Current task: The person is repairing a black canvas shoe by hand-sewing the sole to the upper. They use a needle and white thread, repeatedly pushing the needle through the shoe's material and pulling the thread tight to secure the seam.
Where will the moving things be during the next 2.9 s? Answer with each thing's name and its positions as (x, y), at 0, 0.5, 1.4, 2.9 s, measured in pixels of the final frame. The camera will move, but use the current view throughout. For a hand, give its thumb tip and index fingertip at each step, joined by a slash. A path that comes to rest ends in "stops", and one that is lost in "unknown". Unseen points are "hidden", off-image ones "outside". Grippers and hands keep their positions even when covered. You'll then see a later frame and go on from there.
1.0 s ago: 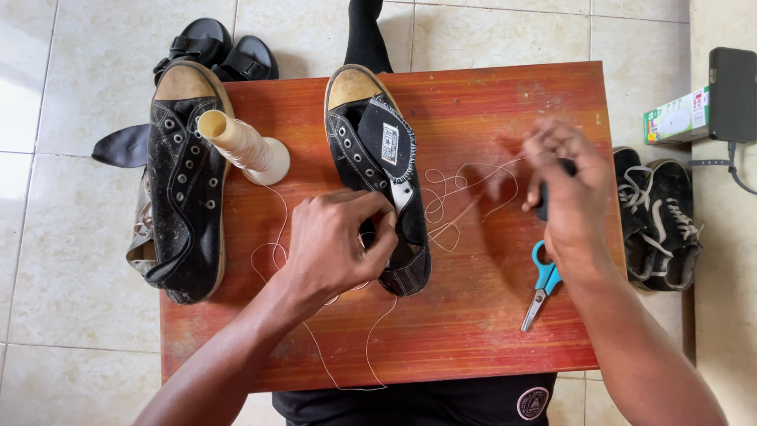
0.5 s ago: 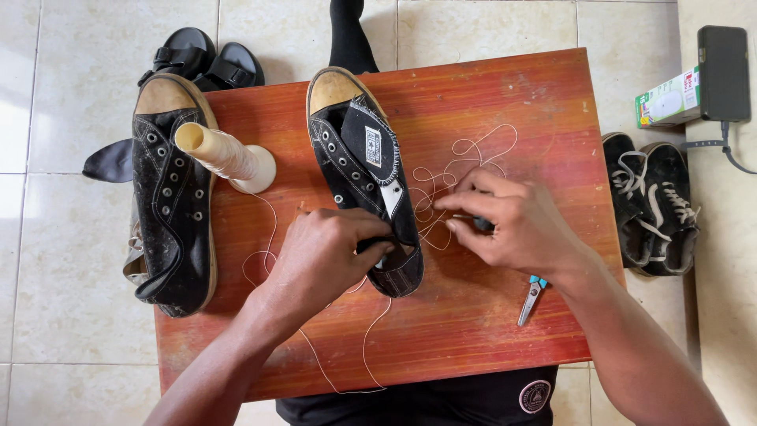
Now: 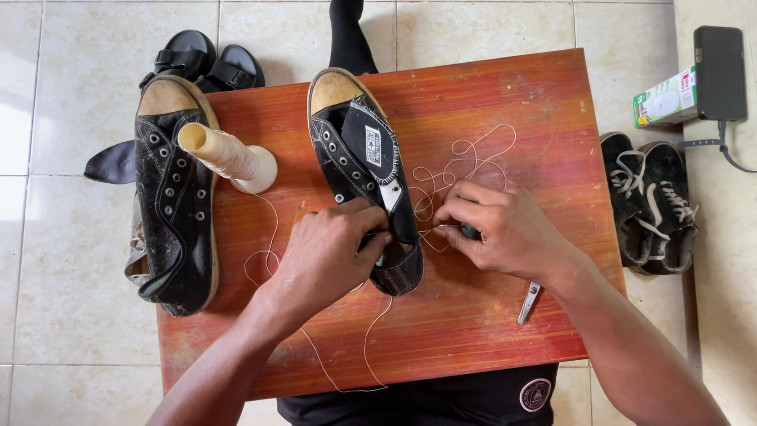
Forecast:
black-handled sewing awl: (468, 231) (486, 228) (469, 220) (477, 212)
left hand: (384, 240)/(386, 235) (392, 239)/(360, 251) (319, 225)/(313, 214) (384, 240)/(358, 243)
right hand: (442, 232)/(446, 226) (441, 240)/(460, 253) (434, 227)/(441, 237) (438, 208)/(443, 233)

